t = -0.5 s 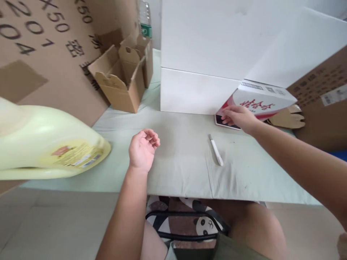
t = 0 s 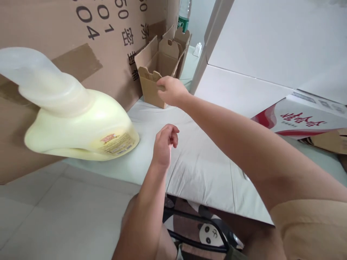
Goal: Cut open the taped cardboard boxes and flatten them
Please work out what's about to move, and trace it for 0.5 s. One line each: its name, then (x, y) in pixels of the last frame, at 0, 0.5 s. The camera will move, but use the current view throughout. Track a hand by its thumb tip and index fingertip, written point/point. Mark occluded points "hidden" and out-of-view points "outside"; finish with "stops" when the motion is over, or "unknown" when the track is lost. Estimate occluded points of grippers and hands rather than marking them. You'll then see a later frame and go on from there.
open brown cardboard box with handle flaps: (157, 76) (228, 153)
left hand: (171, 127)/(177, 134) (176, 127)/(177, 118)
right hand: (161, 92)/(157, 92) (273, 172)/(280, 183)

